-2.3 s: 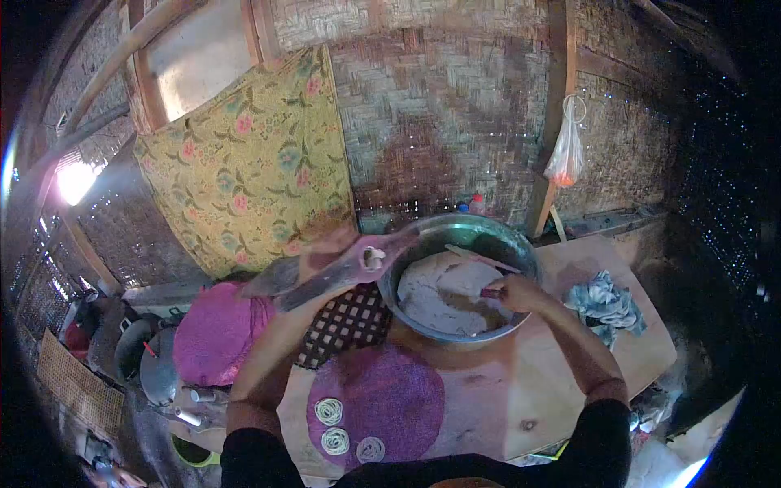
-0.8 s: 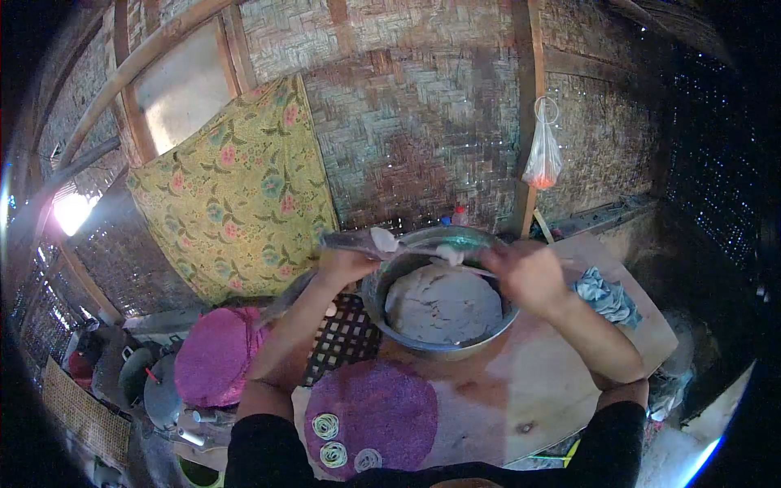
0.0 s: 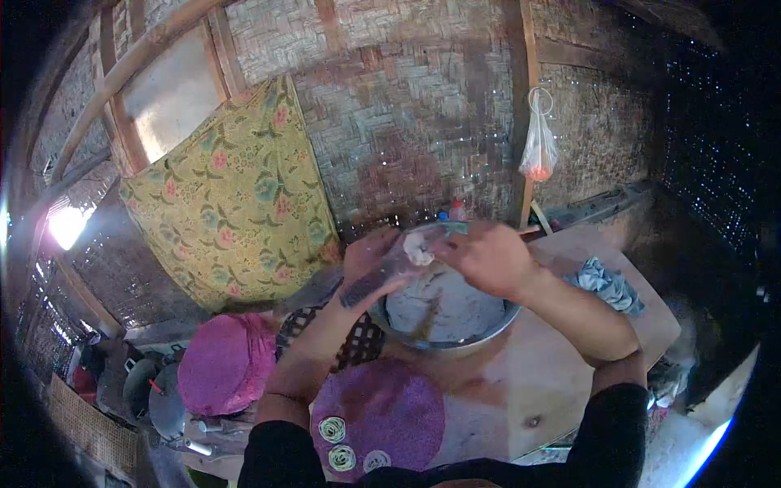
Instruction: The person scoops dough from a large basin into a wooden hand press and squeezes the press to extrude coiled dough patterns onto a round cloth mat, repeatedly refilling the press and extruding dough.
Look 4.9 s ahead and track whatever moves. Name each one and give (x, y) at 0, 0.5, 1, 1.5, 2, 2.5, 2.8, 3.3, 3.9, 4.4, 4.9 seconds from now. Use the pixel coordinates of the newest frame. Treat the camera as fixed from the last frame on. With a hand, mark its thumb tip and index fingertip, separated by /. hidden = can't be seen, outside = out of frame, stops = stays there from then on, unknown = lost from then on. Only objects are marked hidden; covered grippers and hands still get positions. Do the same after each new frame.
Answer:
wooden press half with brass cylinder: (409, 256) (388, 239) (357, 244) (230, 316) (156, 427) (143, 446) (146, 447) (145, 428) (139, 427) (266, 373) (325, 433)
wooden press half with pale plunger: (317, 290) (317, 308) (296, 312) (270, 367) (224, 454) (224, 464) (224, 467) (225, 453) (231, 451) (357, 428) (373, 385)
dark spatula with wooden handle: (476, 242) (426, 238) (413, 281) (478, 287) stops
left hand: (416, 267)/(405, 239) (390, 234)/(398, 228) (368, 248)/(359, 230) (253, 318)/(250, 319) (175, 425)/(186, 425) (167, 443)/(156, 432) (168, 443)/(161, 433) (169, 420)/(164, 417) (166, 422)/(167, 415) (262, 380)/(275, 380) (357, 446)/(346, 414)
right hand: (466, 257)/(450, 243) (446, 270)/(427, 245) (429, 295)/(416, 277) (490, 272)/(441, 290) (464, 472)/(456, 477) outside outside outside (430, 479)/(446, 450) (402, 414)/(385, 452) (403, 430)/(402, 373)

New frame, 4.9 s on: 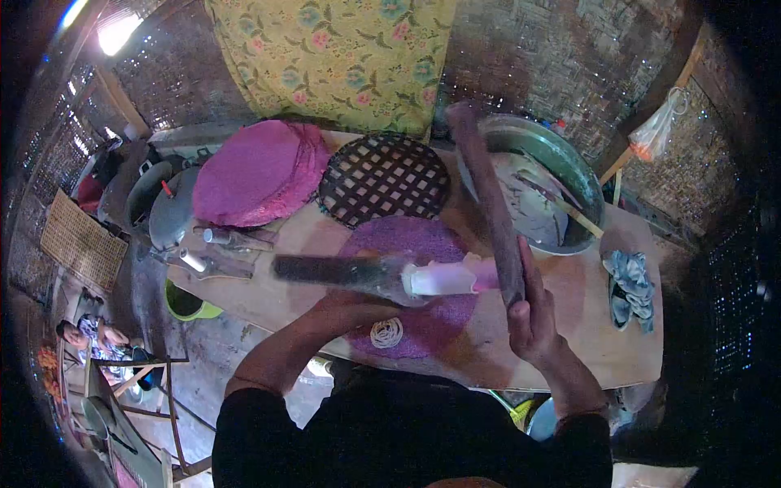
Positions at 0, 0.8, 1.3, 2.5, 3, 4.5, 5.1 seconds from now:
wooden press half with brass cylinder: (390, 278) (414, 321) (446, 305) (446, 319) (437, 320) (385, 276) (381, 285)
wooden press half with pale plunger: (500, 238) (501, 262) (488, 275) (465, 292) (457, 296) (402, 260) (394, 265)
left hand: (423, 308)/(426, 263) (323, 196)/(410, 135) (397, 177)/(445, 184) (378, 213)/(411, 216) (373, 207)/(401, 217) (295, 179)/(309, 186) (316, 209)/(338, 210)
right hand: (520, 305)/(530, 239) (551, 299)/(466, 317) (526, 300)/(467, 342) (511, 311)/(482, 344) (507, 318)/(482, 354) (416, 343)/(405, 312) (422, 260)/(418, 294)

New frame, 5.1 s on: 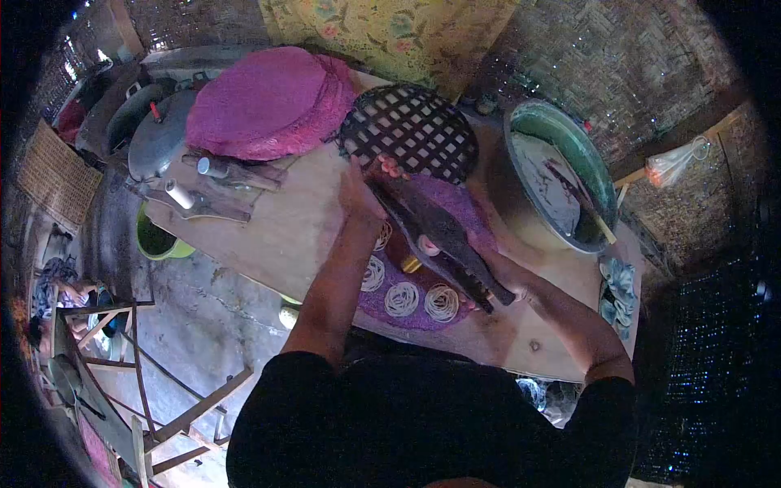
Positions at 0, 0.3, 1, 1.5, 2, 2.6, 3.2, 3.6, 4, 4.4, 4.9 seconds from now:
wooden press half with brass cylinder: (421, 251) (416, 242) (437, 253) (449, 235) (398, 194) (261, 283) (251, 313) (257, 315) (271, 316) (286, 314) (332, 295)
wooden press half with pale plunger: (439, 232) (439, 222) (457, 231) (468, 214) (403, 175) (261, 271) (255, 301) (262, 306) (273, 308) (289, 306) (335, 285)
left hand: (351, 151)/(381, 158) (332, 136)/(366, 141) (340, 143)/(373, 149) (364, 131)/(383, 141) (268, 130)/(293, 130) (72, 267)/(114, 288) (71, 332)/(120, 340) (71, 331)/(125, 342) (70, 299)/(123, 329) (73, 278)/(129, 319) (110, 196)/(170, 245)
right hand: (478, 233)/(456, 267) (474, 224)/(483, 197) (493, 237)/(485, 228) (482, 204)/(446, 226) (413, 256)/(406, 235) (439, 266)/(439, 259) (434, 265)/(435, 262) (439, 274)/(432, 267) (434, 256)/(428, 249) (442, 272)/(439, 269) (445, 269)/(438, 264)

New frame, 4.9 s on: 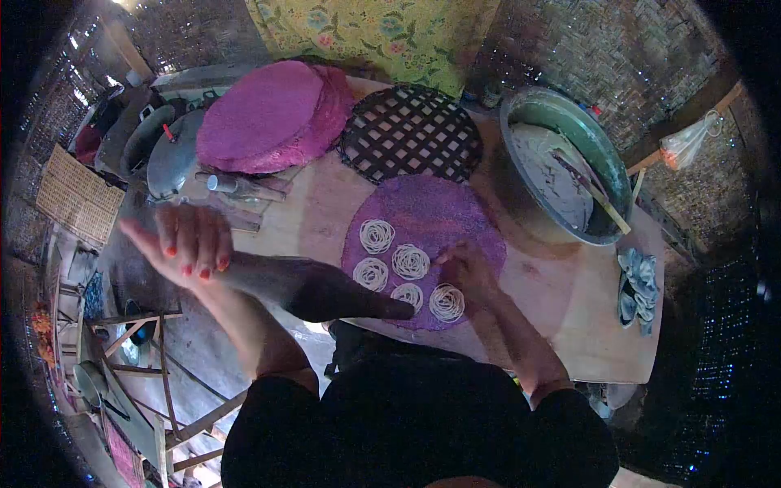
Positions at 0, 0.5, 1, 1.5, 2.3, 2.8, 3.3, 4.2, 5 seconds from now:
wooden press half with brass cylinder: (307, 296) (426, 188) (421, 194) (432, 187) (471, 201) (485, 185) (462, 174) (396, 169) (415, 163)
wooden press half with pale plunger: (310, 288) (443, 167) (433, 178) (443, 171) (485, 186) (502, 178) (481, 164) (402, 156) (421, 150)
left hand: (118, 221)/(165, 257) (336, 103)/(369, 108) (338, 120)/(359, 128) (340, 106)/(361, 114) (443, 173)/(447, 189) (447, 217)/(449, 200) (391, 105)/(408, 97) (304, 111)/(323, 121) (332, 95)/(355, 102)
right hand: (447, 269)/(439, 264) (496, 181)/(470, 216) (475, 183)/(468, 201) (484, 179)/(486, 222) (525, 215)/(507, 246) (534, 210)/(515, 239) (524, 196)/(505, 229) (436, 150)/(453, 195) (460, 160)/(470, 196)

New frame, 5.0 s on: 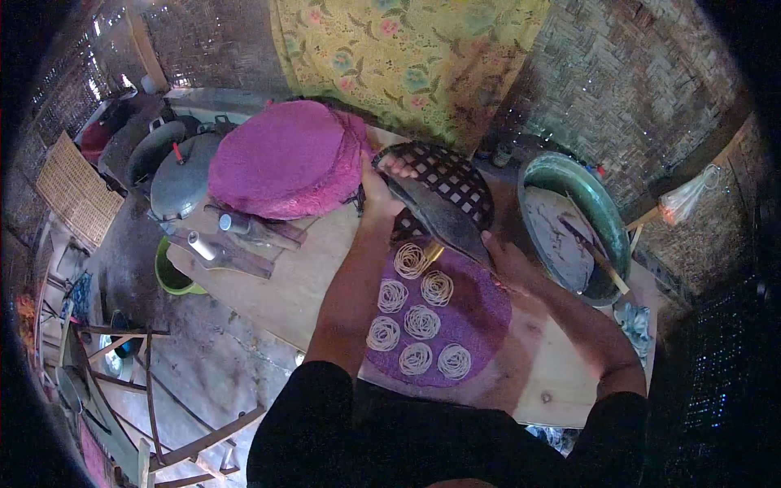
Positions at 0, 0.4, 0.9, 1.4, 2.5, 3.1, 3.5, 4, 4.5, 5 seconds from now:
wooden press half with brass cylinder: (441, 233) (447, 239) (468, 223) (475, 227) (574, 307) (490, 250) (459, 146) (264, 209) (319, 167) (543, 201)
wooden press half with pale plunger: (448, 221) (456, 227) (476, 213) (484, 218) (609, 363) (672, 299) (565, 190) (313, 247) (344, 239) (370, 227)
dark spatula with wooden handle: (596, 254) (596, 254) (596, 254) (596, 254) (596, 254) (596, 254) (596, 254) (619, 270) (597, 265) (640, 269)
left hand: (362, 153)/(385, 164) (423, 222)/(433, 234) (428, 229)/(428, 235) (416, 285)/(424, 242) (518, 365)/(539, 337) (515, 274)/(518, 247) (503, 174)/(494, 127) (294, 217)/(270, 203) (347, 177)/(334, 169) (551, 219)/(556, 185)
right hand: (485, 234)/(489, 267) (495, 240)/(488, 275) (508, 236)/(498, 264) (518, 247)/(504, 270) (554, 409)/(564, 379) (722, 276)/(730, 273) (608, 249)/(617, 239) (623, 278)/(618, 265) (604, 270)/(598, 262) (665, 289)/(647, 275)

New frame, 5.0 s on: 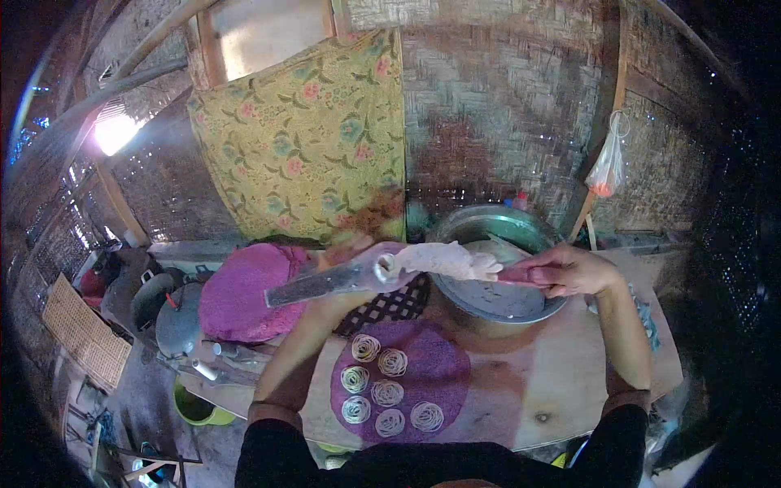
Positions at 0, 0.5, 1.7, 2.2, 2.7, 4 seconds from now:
wooden press half with brass cylinder: (381, 270) (408, 289) (380, 248) (379, 241) (297, 234) (417, 382)
wooden press half with pale plunger: (282, 325) (285, 307) hidden (300, 312) (353, 317) (438, 359)
dark spatula with wooden handle: (510, 273) (453, 299) (418, 256) (429, 273) (517, 284) (482, 303)
left hand: (395, 279)/(386, 254) (407, 300)/(402, 274) (399, 255)/(388, 239) (382, 241)/(377, 228) (335, 248)/(332, 233) (438, 413)/(446, 382)
right hand: (532, 277)/(514, 275) (472, 321)/(458, 294) (444, 307)/(440, 271) (453, 309)/(447, 287) (508, 301)/(510, 286) (445, 410)/(447, 345)

